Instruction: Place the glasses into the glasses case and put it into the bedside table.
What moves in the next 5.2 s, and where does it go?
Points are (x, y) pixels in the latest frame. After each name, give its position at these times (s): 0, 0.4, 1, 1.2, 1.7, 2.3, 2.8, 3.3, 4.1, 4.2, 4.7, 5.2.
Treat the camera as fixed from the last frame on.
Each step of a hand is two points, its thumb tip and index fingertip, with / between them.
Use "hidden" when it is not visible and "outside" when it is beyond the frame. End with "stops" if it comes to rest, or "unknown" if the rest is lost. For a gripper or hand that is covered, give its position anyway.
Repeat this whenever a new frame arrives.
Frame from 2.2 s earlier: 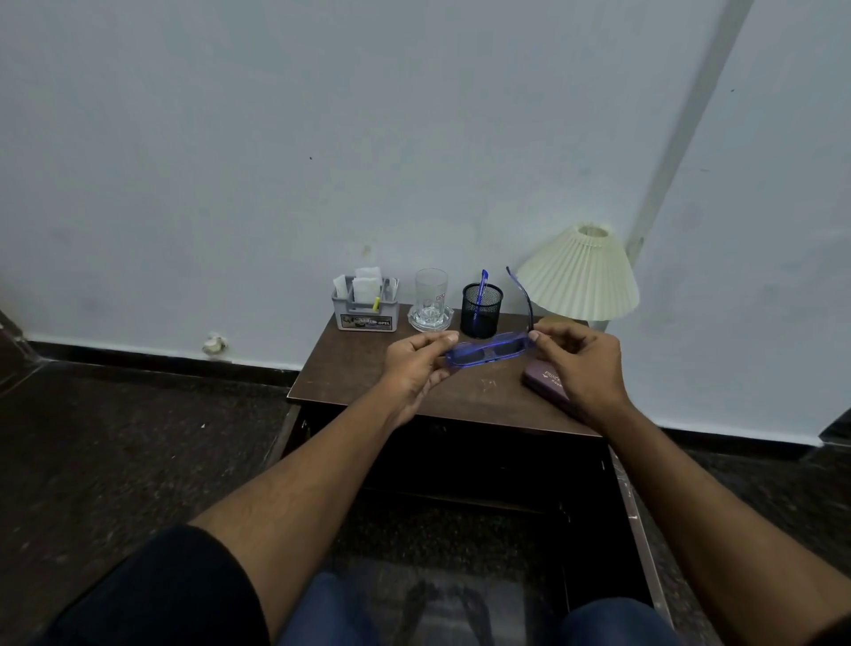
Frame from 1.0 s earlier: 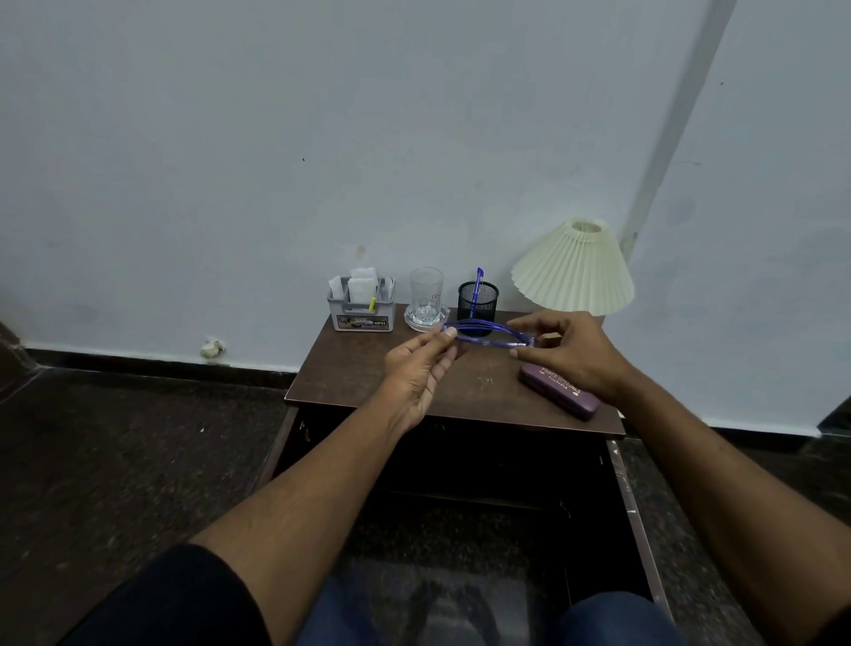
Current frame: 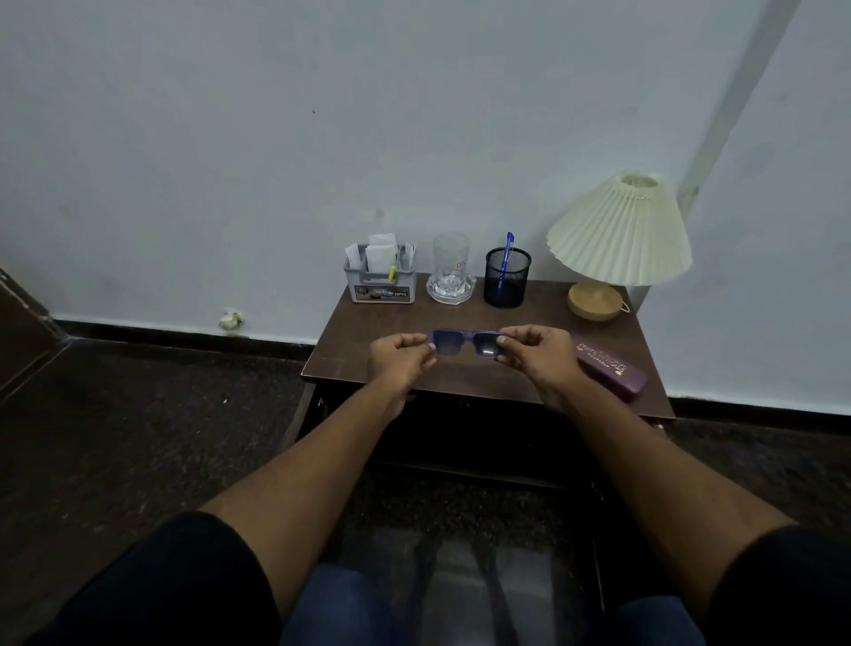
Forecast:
blue-framed glasses: (468, 341) (449, 361) (461, 360) (461, 360) (461, 360) hidden hidden hidden (450, 363) (448, 362) (452, 354) (470, 326)
maroon glasses case: (606, 366) (606, 366) (606, 366) (606, 366) (606, 358) (531, 377) (517, 372) (479, 397) (440, 428) (443, 428) (445, 425) (468, 403)
left hand: (433, 349)/(430, 346) (420, 358)/(422, 369) (496, 336)/(495, 333) (554, 353)/(547, 344) (565, 370)/(535, 339) (511, 387)/(495, 359) (498, 390)/(479, 330) (465, 419)/(443, 340) (434, 459)/(416, 388) (435, 460)/(418, 390) (437, 459)/(418, 392) (457, 427)/(430, 355)
right hand: (499, 343)/(498, 340) (479, 355)/(481, 356) (538, 346)/(536, 342) (575, 361)/(580, 350) (578, 379)/(583, 353) (522, 388)/(514, 359) (519, 323)/(509, 313) (486, 346)/(479, 344) (465, 357)/(463, 339) (458, 360)/(457, 340) (463, 354)/(460, 354) (479, 330)/(473, 324)

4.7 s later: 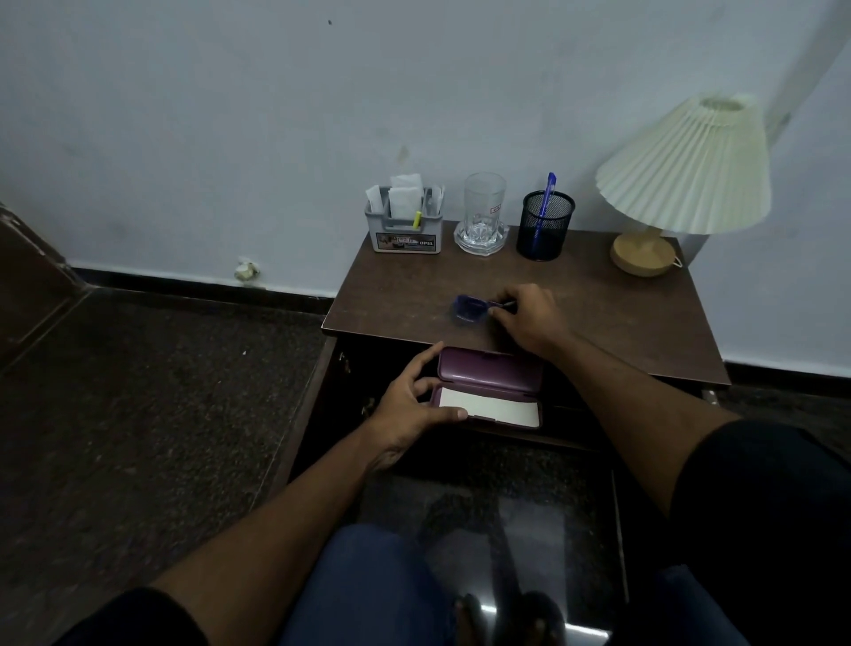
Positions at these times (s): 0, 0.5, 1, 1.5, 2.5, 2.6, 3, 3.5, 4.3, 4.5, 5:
blue-framed glasses: (484, 309) (512, 277) (546, 370) (560, 370) hidden hidden hidden hidden hidden hidden hidden
maroon glasses case: (489, 388) (524, 364) (589, 391) (607, 377) (613, 353) (612, 348) (603, 344) (597, 372) (587, 432) (579, 413) hidden
left hand: (468, 420)/(447, 349) (492, 388)/(463, 309) (527, 403)/(501, 314) (539, 392)/(513, 306) (545, 328)/(534, 306) (543, 328)/(530, 300) (541, 326)/(523, 298) (539, 329)/(521, 338) (533, 426)/(529, 413) (531, 419)/(527, 408) (540, 382)/(530, 381)
right hand: (495, 310)/(492, 309) (521, 282)/(515, 275) (561, 367)/(554, 350) (629, 328)/(630, 322) (617, 331)/(621, 318) (613, 333)/(621, 318) (609, 334)/(617, 316) (621, 335)/(612, 346) (614, 427)/(618, 416) (600, 406)/(608, 415) (593, 380)/(593, 384)

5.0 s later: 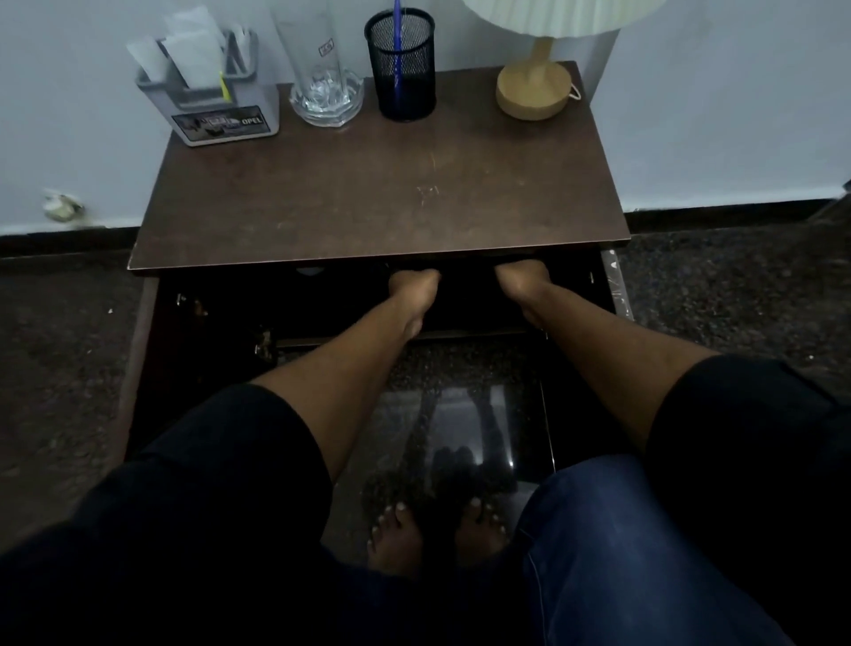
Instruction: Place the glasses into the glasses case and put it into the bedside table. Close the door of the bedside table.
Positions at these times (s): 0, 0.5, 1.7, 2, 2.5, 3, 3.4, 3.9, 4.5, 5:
brown cabinet door: (179, 366) (179, 366) (179, 366) (179, 366) (180, 392) (201, 382) (229, 370) (277, 352) (291, 330) (296, 319)
brown cabinet door with paint-flecked edge: (598, 386) (598, 386) (598, 386) (598, 386) (623, 382) (593, 376) (546, 361) (502, 346) (496, 314) (496, 306)
left hand: (435, 278)/(428, 278) (442, 267)/(441, 268) (307, 352)/(316, 361) (176, 410)/(189, 403) (96, 453)/(122, 461) (193, 494)/(208, 507) (262, 444)/(269, 460) (322, 370)/(329, 374) (349, 319)/(348, 322) (353, 295)/(354, 299)
right hand: (493, 262)/(497, 266) (514, 246)/(507, 247) (525, 326)/(519, 331) (581, 373)/(574, 376) (677, 414)/(682, 395) (605, 490)/(602, 510) (494, 435)/(506, 455) (440, 370)/(438, 387) (414, 315)/(410, 334) (414, 294)/(411, 312)

